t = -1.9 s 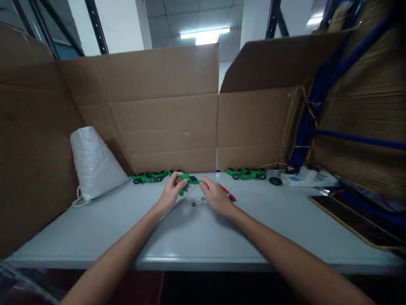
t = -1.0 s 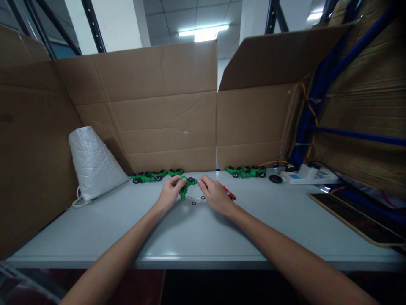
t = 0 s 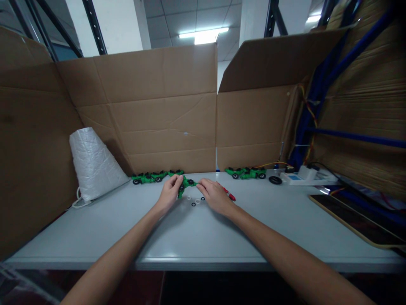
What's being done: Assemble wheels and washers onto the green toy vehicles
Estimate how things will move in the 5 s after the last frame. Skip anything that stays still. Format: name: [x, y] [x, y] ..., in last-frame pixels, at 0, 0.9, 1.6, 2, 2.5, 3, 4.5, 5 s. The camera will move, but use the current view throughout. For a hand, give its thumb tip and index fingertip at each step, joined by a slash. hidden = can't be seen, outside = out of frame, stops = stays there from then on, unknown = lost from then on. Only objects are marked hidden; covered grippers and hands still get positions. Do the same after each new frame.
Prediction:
small white washer: [198, 202] hidden hidden hidden hidden hidden [197, 192] [198, 191]
left hand: [184, 177]/[181, 186] [188, 179]/[183, 179] [189, 181]/[182, 175] [190, 182]/[185, 178] [187, 179]/[178, 174] [185, 178]/[178, 173] [185, 178]/[183, 175] [186, 177]/[184, 176]
right hand: [198, 185]/[199, 190] [196, 188]/[198, 193] [193, 195]/[196, 198] [193, 193]/[197, 197] [193, 196]/[192, 197] [196, 203]/[197, 201] [196, 196]/[193, 191] [193, 195]/[197, 193]

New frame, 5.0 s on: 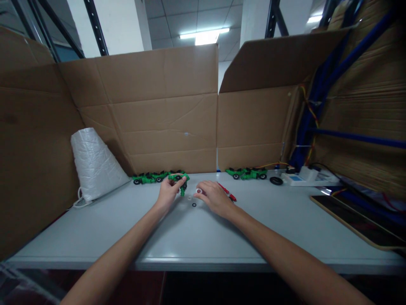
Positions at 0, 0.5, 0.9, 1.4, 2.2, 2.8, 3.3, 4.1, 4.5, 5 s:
green toy vehicle: [180, 180] [180, 181] [179, 181] [179, 180] [181, 181] [182, 180] [186, 183] stops
small white washer: [199, 191] [200, 191] [200, 188] [202, 180] [201, 181] [200, 181] [201, 181] [199, 181] [200, 180] [196, 184]
left hand: [186, 178]/[184, 176] [186, 178]/[184, 176] [185, 177]/[184, 176] [184, 177]/[183, 175] [188, 179]/[185, 177] [187, 178]/[184, 178] [189, 181]/[185, 178] [192, 185]/[188, 181] [192, 185]/[188, 183] [190, 183]/[189, 180]
right hand: [193, 196]/[198, 194] [195, 191]/[200, 194] [196, 190]/[201, 192] [202, 183]/[200, 180] [201, 183]/[197, 180] [200, 184]/[197, 183] [202, 180]/[201, 182] [202, 181]/[198, 183] [203, 181]/[200, 184] [199, 184]/[197, 187]

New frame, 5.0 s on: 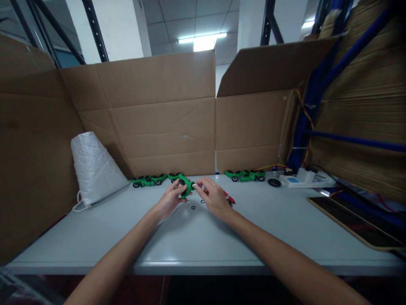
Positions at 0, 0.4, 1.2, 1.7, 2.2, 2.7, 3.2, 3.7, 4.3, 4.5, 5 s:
right hand: [198, 187]/[196, 189] [196, 189]/[194, 191] [197, 188]/[196, 190] [198, 188]/[199, 189] [196, 188]/[196, 187] [196, 187]/[197, 184] [193, 190]/[191, 182] [193, 191]/[193, 187] [195, 192]/[195, 189] stops

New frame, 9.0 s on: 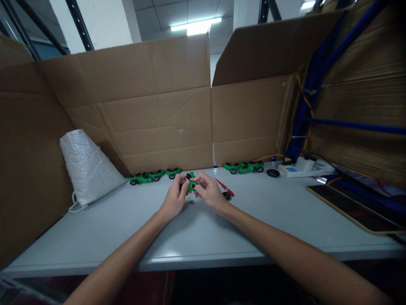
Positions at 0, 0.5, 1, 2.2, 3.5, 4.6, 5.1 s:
right hand: [193, 186]/[193, 185] [192, 183]/[192, 183] [190, 185]/[192, 181] [193, 188]/[191, 184] [193, 193]/[191, 192] [190, 190]/[190, 187] [196, 193]/[196, 193]

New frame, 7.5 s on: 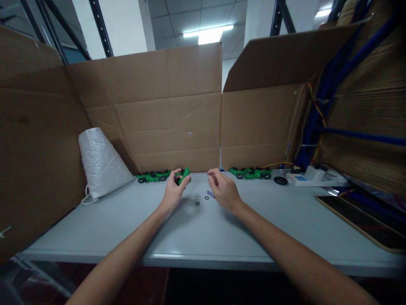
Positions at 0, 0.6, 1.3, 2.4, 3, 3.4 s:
small white washer: hidden [184, 177] [185, 176] [185, 176] [186, 177] [194, 180]
black toy wheel: hidden hidden hidden [230, 201] [220, 192] [204, 181]
left hand: [190, 176]/[183, 171] [178, 171]/[181, 174] [181, 173]/[177, 172] [180, 172]/[179, 171] [183, 173]/[179, 171] [191, 178]/[186, 173]
right hand: [211, 178]/[208, 175] [204, 195]/[194, 192] [214, 188]/[208, 186] [223, 189]/[224, 191] [218, 192]/[221, 190] [202, 186]/[202, 182]

